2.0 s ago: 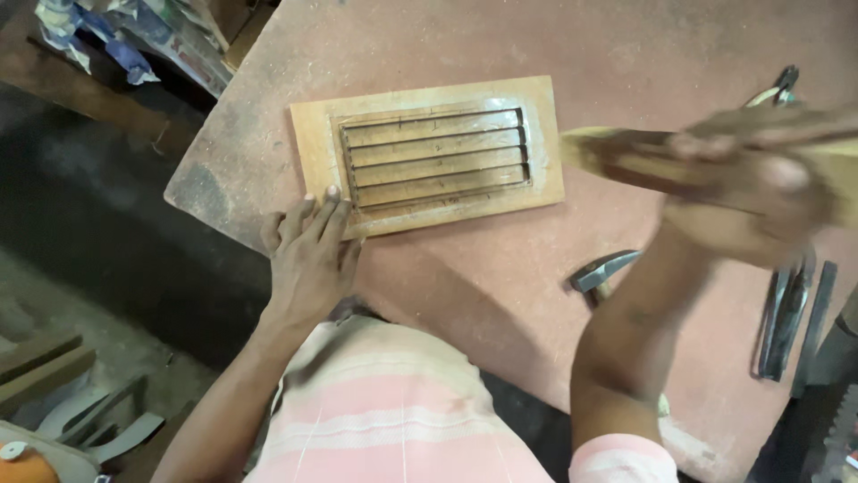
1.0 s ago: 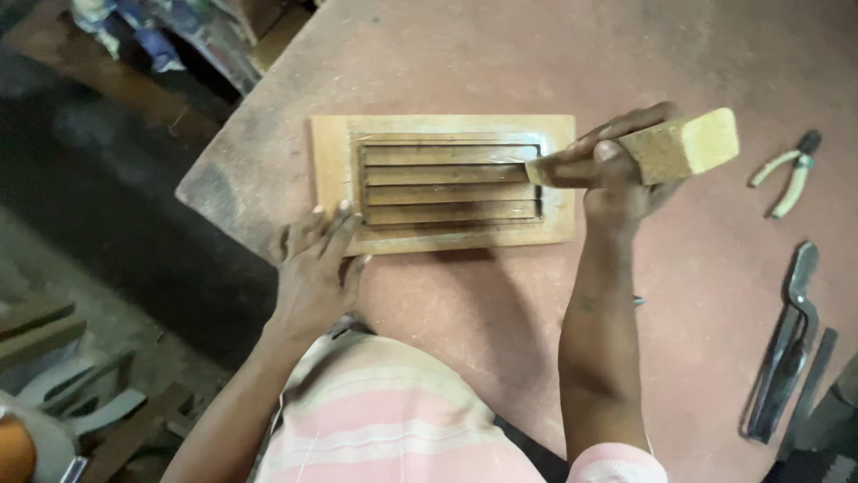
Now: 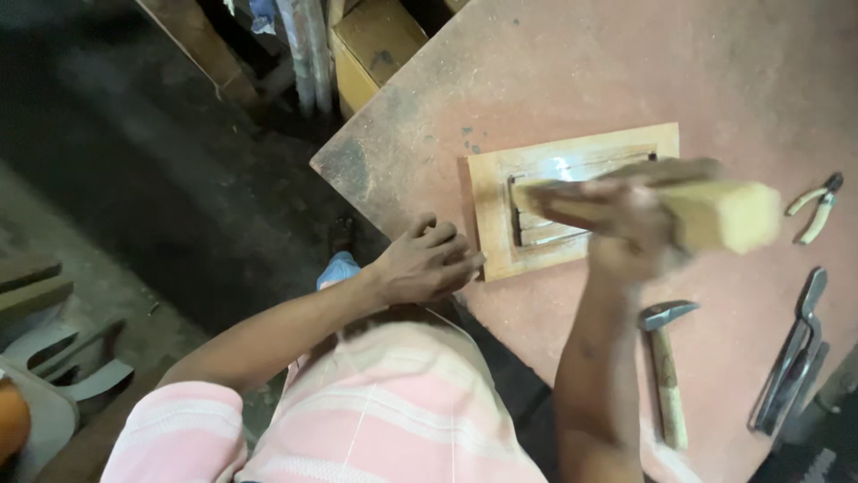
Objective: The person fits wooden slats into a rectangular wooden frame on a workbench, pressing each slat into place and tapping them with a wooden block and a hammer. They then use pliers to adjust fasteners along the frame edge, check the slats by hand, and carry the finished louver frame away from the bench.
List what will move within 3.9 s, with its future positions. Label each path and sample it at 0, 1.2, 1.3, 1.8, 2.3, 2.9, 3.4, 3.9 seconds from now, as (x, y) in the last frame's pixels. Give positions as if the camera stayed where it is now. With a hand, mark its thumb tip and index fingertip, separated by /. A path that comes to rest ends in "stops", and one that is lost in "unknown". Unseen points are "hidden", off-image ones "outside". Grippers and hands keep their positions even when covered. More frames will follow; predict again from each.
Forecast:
wooden block: (643, 211) (622, 280) (646, 297) (629, 290) (666, 165) (734, 294) (729, 298) (729, 298)
pliers with cream handles: (818, 204) (818, 204) (818, 204) (818, 204) (818, 204) (818, 204) (830, 195) (790, 212)
left hand: (466, 282)/(479, 260) (385, 246)/(392, 228) (387, 244)/(392, 225) (405, 234)/(417, 213) (447, 263)/(457, 250) (474, 194)/(501, 189) (492, 181)/(512, 165) (487, 178)/(501, 174)
right hand: (642, 201)/(669, 178) (630, 274)/(636, 263) (657, 293)/(665, 276) (633, 289)/(639, 274) (635, 146)/(651, 140) (740, 247)/(756, 248) (805, 186)/outside (855, 221)/(820, 218)

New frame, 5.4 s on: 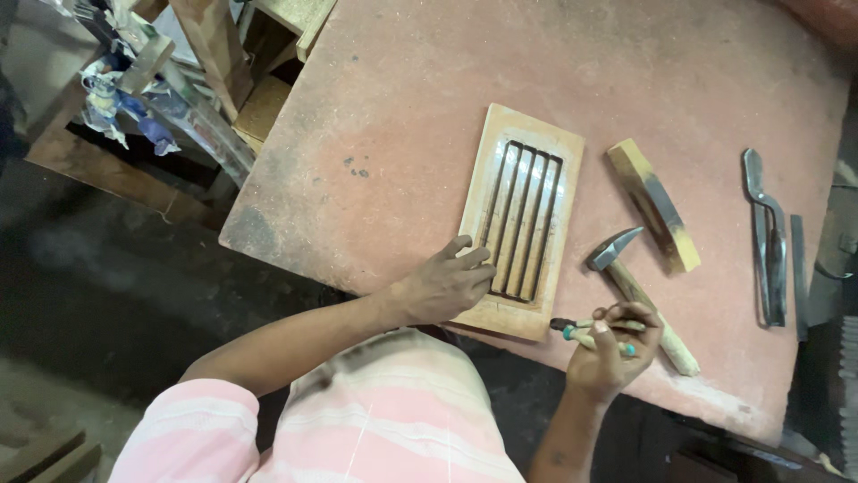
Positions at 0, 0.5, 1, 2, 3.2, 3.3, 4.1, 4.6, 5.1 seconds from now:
pliers with cream handles: (590, 333) (596, 336) (541, 340) (523, 318) (554, 320) (549, 319) (546, 328) stops
left hand: (473, 290)/(477, 283) (467, 225)/(474, 214) (563, 217)/(558, 173) (556, 208)/(552, 173) (552, 207)/(547, 169) stops
right hand: (600, 320)/(637, 305) (642, 333)/(651, 325) (548, 328)/(595, 309) (604, 330)/(587, 314) (628, 343)/(611, 319) (624, 339)/(611, 318) (634, 338)/(614, 317) (631, 337)/(612, 307) (632, 331)/(609, 327)

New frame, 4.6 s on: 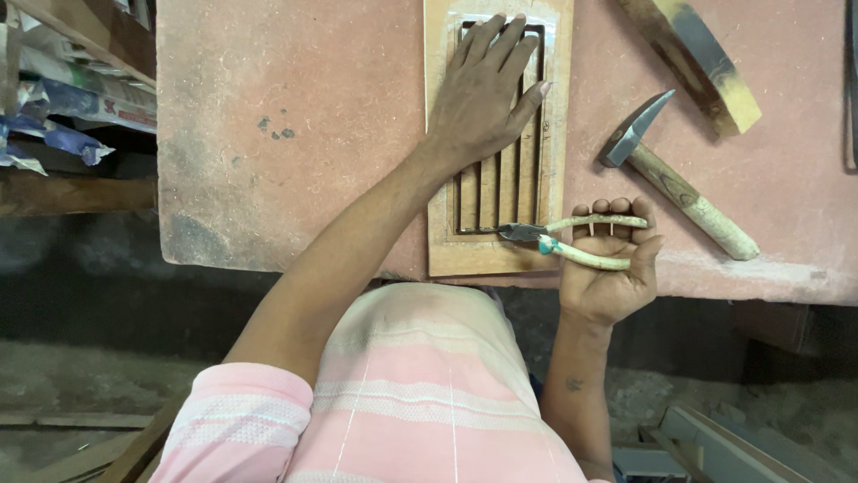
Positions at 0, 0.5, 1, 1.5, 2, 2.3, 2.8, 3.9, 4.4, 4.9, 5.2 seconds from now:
wooden louver frame: (499, 127) (496, 129) (487, 128) (487, 129) (486, 128) (486, 129) (485, 132) (488, 126) (463, 116) (429, 116) (424, 114)
pliers with cream handles: (562, 239) (559, 241) (565, 227) (597, 255) (582, 245) (565, 242) (512, 265) (645, 278) (615, 228) (532, 192) (413, 184)
left hand: (542, 85)/(527, 37) (541, 87)/(527, 40) (540, 93)/(527, 37) (537, 89)/(527, 35) (537, 87)/(527, 31) (539, 86)/(528, 31) (539, 85)/(528, 34) (492, 277)/(499, 223) (405, 252)/(423, 206) (398, 279)/(395, 240) (399, 280)/(399, 241)
right hand: (666, 242)/(639, 206) (667, 231)/(637, 232) (671, 216)/(660, 195) (703, 268)/(674, 248) (675, 264)/(650, 232) (648, 265)/(632, 218) (497, 228)/(514, 246) (736, 300)/(711, 276) (605, 231)/(672, 192) (602, 161)/(575, 151) (496, 163)/(451, 146)

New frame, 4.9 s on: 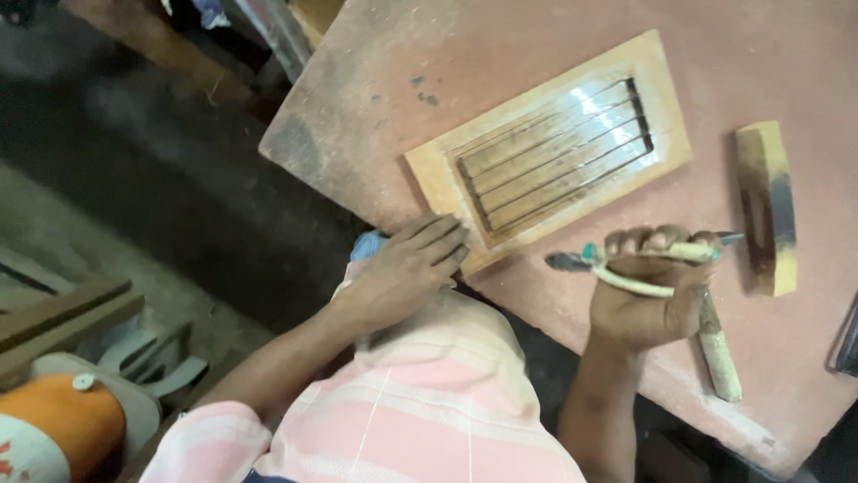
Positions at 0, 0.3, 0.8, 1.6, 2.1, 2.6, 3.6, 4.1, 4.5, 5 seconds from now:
wooden louver frame: (556, 157) (552, 153) (552, 154) (557, 158) (553, 163) (578, 169) (585, 175) stops
pliers with cream handles: (619, 264) (542, 207) (526, 189) (511, 192) (518, 180) (593, 301) (568, 294) (569, 299) (570, 298) (577, 290)
left hand: (450, 278)/(465, 243) (448, 278)/(466, 245) (459, 281)/(475, 259) (453, 293)/(460, 277) (452, 288)/(466, 271) (488, 305)/(499, 290) (476, 276)/(487, 219) stops
right hand: (699, 270)/(677, 251) (638, 229)/(595, 195) (611, 197)/(601, 154) (546, 194)/(561, 183) (534, 192)/(572, 148) (620, 286)/(667, 296) (612, 323)/(618, 322) (647, 359)/(656, 313) (650, 349)/(638, 324) (675, 336)/(648, 303)

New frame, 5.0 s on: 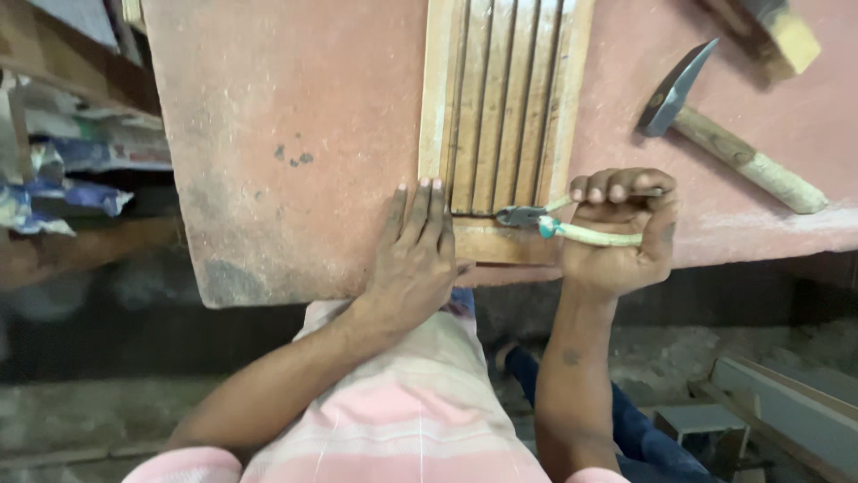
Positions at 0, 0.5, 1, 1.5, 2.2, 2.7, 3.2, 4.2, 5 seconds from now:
pliers with cream handles: (566, 220) (647, 246) (649, 218) (595, 212) (602, 220) (601, 221) (592, 213) (590, 221) (584, 221)
left hand: (466, 267)/(442, 204) (477, 264)/(464, 210) (511, 219)/(517, 192) (564, 123)/(555, 56) (562, 121)/(549, 62) (564, 120)/(551, 63) (560, 121)/(550, 62) stops
right hand: (692, 206)/(645, 188) (790, 282)/(741, 238) (753, 206)/(726, 183) (726, 217)/(684, 193) (729, 232)/(700, 197) (729, 229)/(697, 196) (729, 192)/(672, 197) (710, 219)/(679, 202) (697, 224)/(654, 199)

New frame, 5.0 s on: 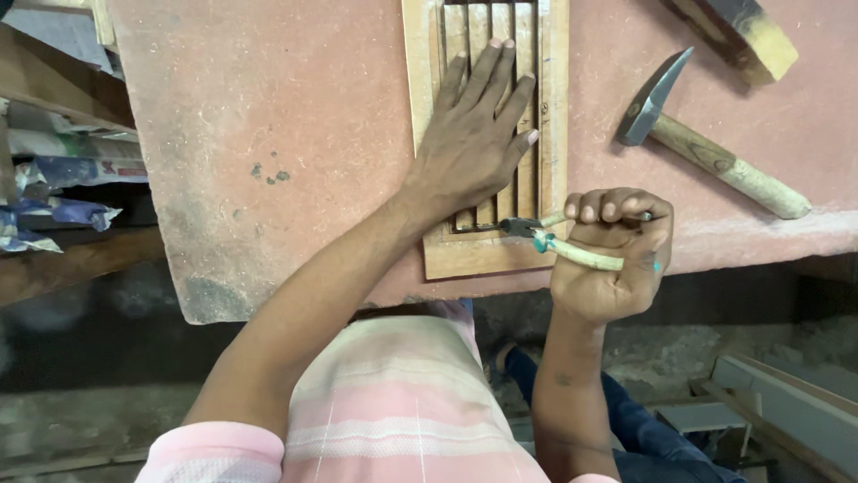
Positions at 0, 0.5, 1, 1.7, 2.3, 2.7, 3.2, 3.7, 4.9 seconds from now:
wooden louver frame: (489, 118) (496, 114) (493, 110) (461, 76) (460, 75) (463, 73) (474, 62) stops
pliers with cream handles: (558, 235) (554, 232) (585, 218) (489, 177) (489, 148) (455, 171) (458, 171) (452, 162) (466, 158)
left hand: (534, 132)/(524, 73) (536, 132)/(525, 73) (503, 214)/(503, 173) (466, 257)/(459, 214) (482, 240)/(466, 206) (488, 244)/(474, 207) (511, 254)/(505, 237) (519, 255)/(511, 248) (506, 240)/(498, 223)
right hand: (667, 239)/(626, 213) (637, 201)/(613, 192) (710, 219)/(679, 190) (490, 181)/(530, 79) (575, 101)/(541, 78) (504, 140)/(481, 99) (469, 153)/(491, 138) (443, 143)/(474, 124) (514, 153)/(499, 87)

